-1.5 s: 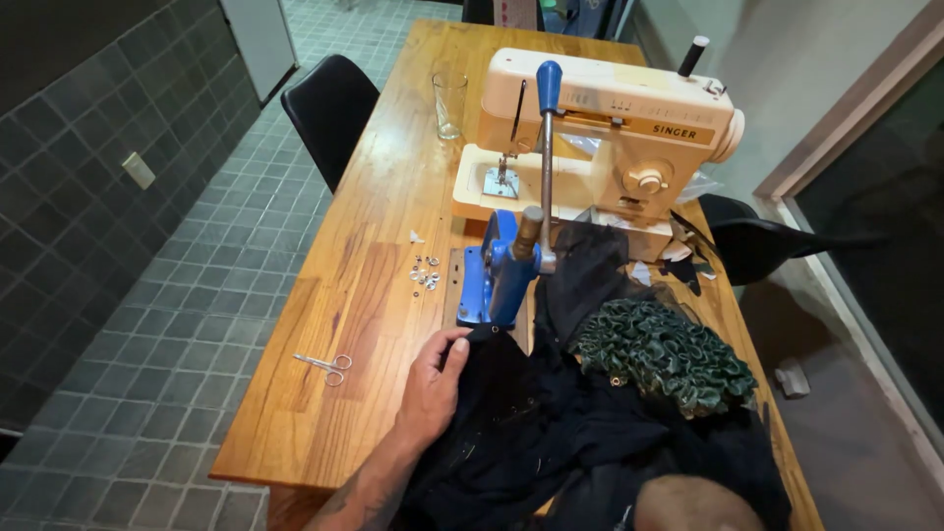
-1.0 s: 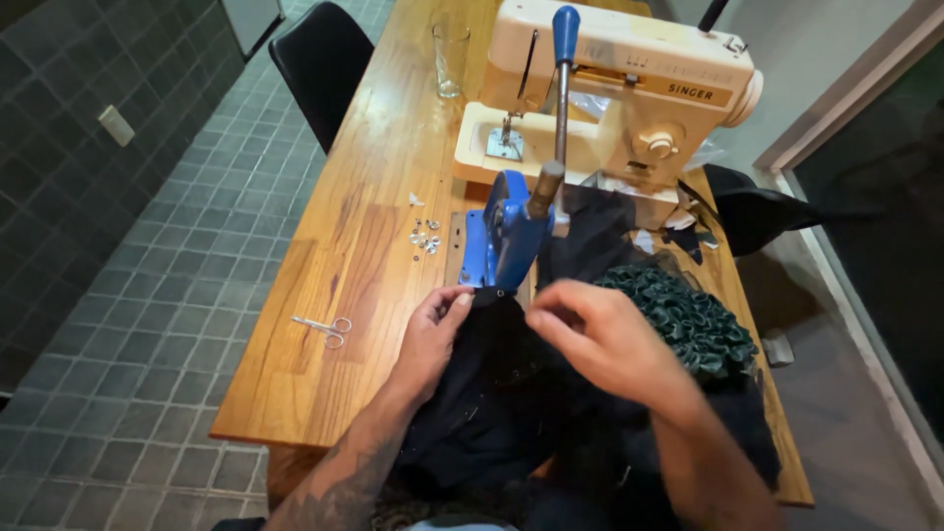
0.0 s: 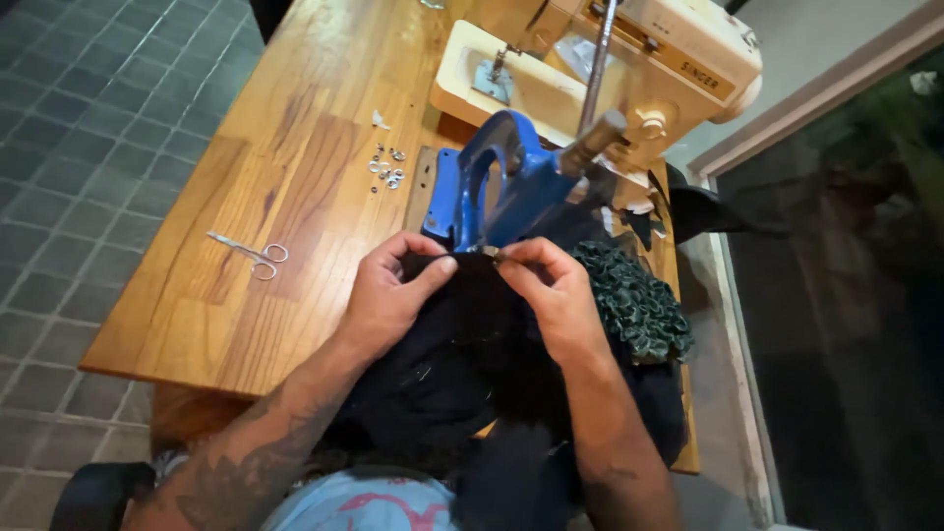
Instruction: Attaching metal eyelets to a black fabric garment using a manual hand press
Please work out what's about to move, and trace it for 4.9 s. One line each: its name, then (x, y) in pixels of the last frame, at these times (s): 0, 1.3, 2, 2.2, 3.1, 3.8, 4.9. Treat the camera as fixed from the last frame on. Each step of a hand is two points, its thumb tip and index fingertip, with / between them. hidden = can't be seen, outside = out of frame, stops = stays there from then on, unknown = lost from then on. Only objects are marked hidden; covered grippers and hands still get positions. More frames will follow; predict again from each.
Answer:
black fabric garment: (479, 354) (485, 377) (486, 377) (484, 376) (460, 383) (469, 391) (487, 398)
left hand: (455, 266)/(445, 253) (472, 294)/(465, 305) (490, 317)/(475, 319) (475, 299)/(470, 307) (436, 319)/(435, 307) (436, 321)/(441, 312) (379, 141)/(385, 147)
right hand: (497, 269)/(501, 262) (522, 331)/(524, 324) (523, 325)/(523, 321) (526, 320)/(524, 316) (485, 314)/(487, 313) (478, 329)/(504, 332) (467, 327)/(501, 335)

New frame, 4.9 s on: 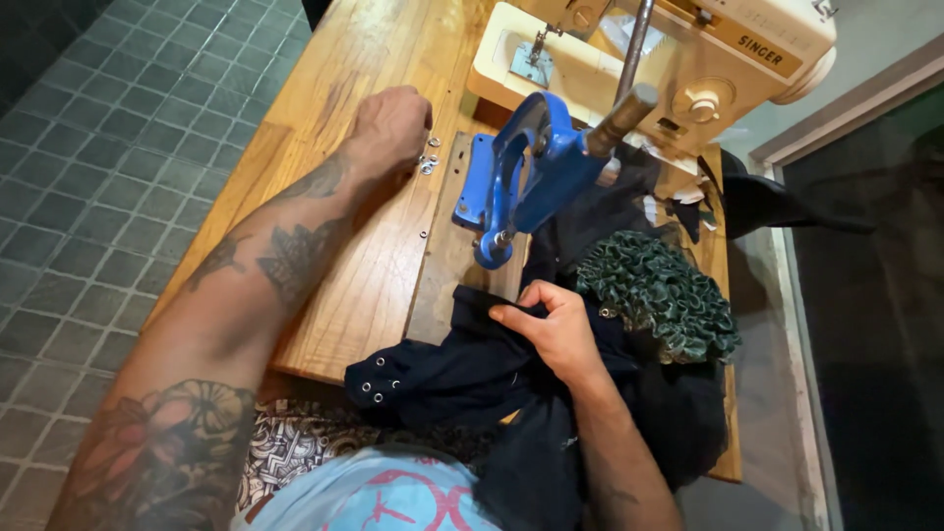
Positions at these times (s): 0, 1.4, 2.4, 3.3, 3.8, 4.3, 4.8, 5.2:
left hand: (414, 123)/(421, 129) (504, 235)/(511, 226) (496, 236)/(506, 217) (505, 240)/(515, 237) (508, 238)/(517, 237) (506, 238)/(516, 239) (507, 239)/(518, 237) (507, 243)/(513, 227)

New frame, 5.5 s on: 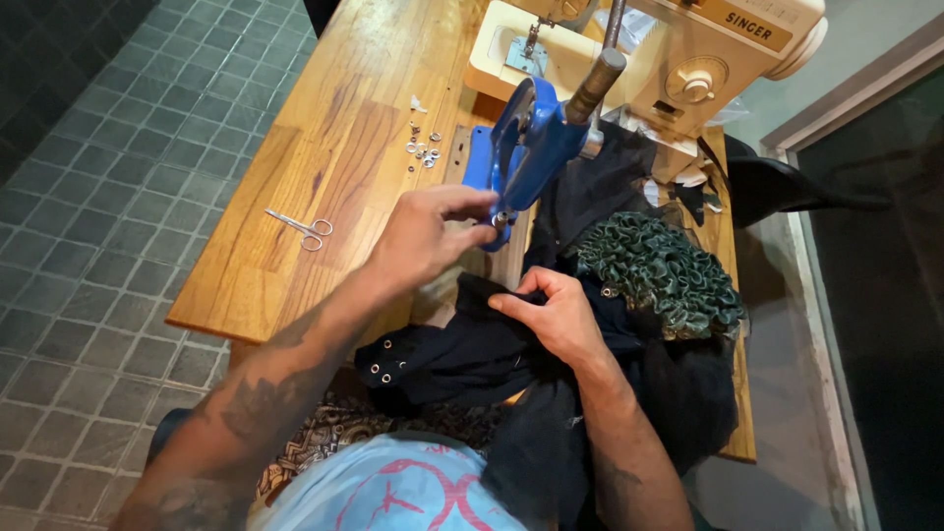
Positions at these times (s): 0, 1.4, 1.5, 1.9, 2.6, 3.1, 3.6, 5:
black fabric garment: (509, 360) (510, 333) (513, 332) stops
left hand: (496, 233)/(497, 199) (502, 260)/(498, 226) (505, 247)/(499, 220) (508, 221)/(499, 209) (502, 221)/(498, 215) (498, 221)/(494, 220) (490, 221)/(488, 221) (499, 214)/(489, 221)
right hand: (494, 300)/(514, 300) (509, 247)/(534, 256) (510, 241)/(534, 251) (508, 224)/(534, 236) (506, 220)/(510, 221) (508, 224)/(509, 222) (517, 221)/(526, 235) (512, 227)/(515, 226)

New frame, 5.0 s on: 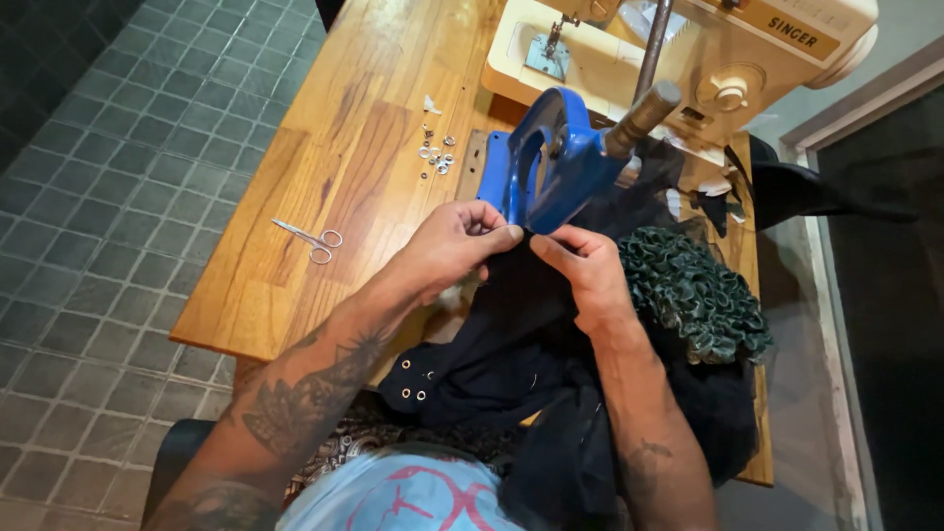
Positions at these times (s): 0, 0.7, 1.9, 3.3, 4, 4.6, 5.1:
black fabric garment: (531, 351) (533, 386) (534, 395) stops
left hand: (517, 234)/(506, 240) (503, 330)/(491, 321) (478, 232)/(476, 233) (527, 244)/(532, 228) (533, 248)/(530, 225) stops
right hand: (529, 246)/(532, 245) (530, 328)/(543, 319) (507, 346)/(527, 334) stops

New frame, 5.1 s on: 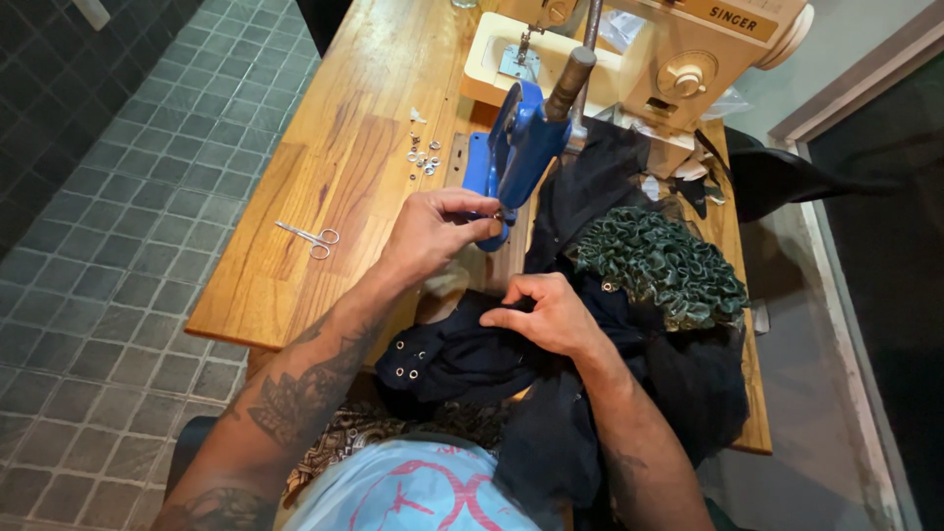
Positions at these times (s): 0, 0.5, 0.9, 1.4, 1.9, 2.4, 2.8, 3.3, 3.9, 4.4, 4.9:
black fabric garment: (516, 363) (514, 363) (516, 364) (514, 361) (512, 359) (515, 327) (511, 326) (512, 328) (514, 335) (516, 331) (507, 334)
blue-handled metal press lever: (593, 21) (593, 21) (593, 21) (593, 21) (593, 21) (593, 21) (593, 21) (593, 21) (593, 21) (593, 21) outside
left hand: (501, 228)/(497, 204) (500, 225)/(501, 204) (502, 227)/(501, 203) (493, 225)/(486, 199) (480, 308)/(481, 297) (487, 227)/(484, 227) (483, 220)/(480, 225) (486, 221)/(477, 231) (486, 220)/(477, 227) (491, 217)/(481, 225) (479, 221)/(467, 232)
right hand: (486, 320)/(506, 309) (486, 321)/(506, 309) (485, 320)/(505, 308) (484, 319)/(504, 308) (497, 299)/(519, 295) (505, 218)/(534, 233) (501, 216)/(524, 228) (503, 219)/(525, 231) (500, 220)/(498, 234) (532, 202)/(515, 207) outside

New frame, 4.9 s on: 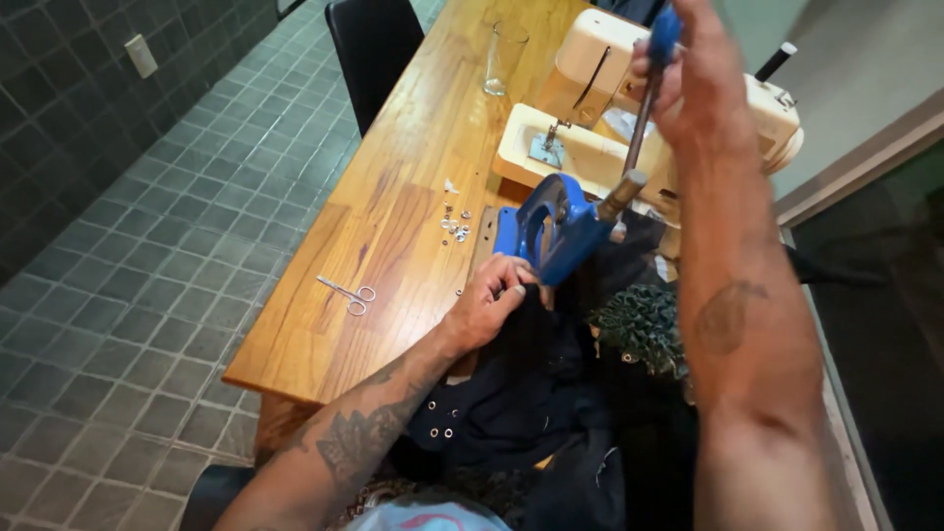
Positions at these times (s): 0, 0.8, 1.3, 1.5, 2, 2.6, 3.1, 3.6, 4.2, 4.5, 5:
black fabric garment: (543, 395) (551, 400) (551, 402) (546, 402) (536, 398) (553, 378) (561, 377) (559, 371) (543, 401) (537, 385) (536, 380)
small silver scissors: (350, 294) (350, 294) (350, 294) (350, 294) (350, 294) hidden hidden hidden (523, 364) (563, 332) (562, 312)
blue-handled metal press lever: (649, 103) (741, 192) (683, 105) (637, 112) (632, 120) stops
right hand: outside/(649, 9) (919, 53)/(850, 128) outside (674, 25)/(640, 49) (709, 122)/(733, 85) (317, 317)/(334, 299) (325, 315)/(347, 293) (338, 351)/(334, 349) (523, 394)/(501, 356) (568, 331)/(539, 322) (573, 313)/(544, 307)

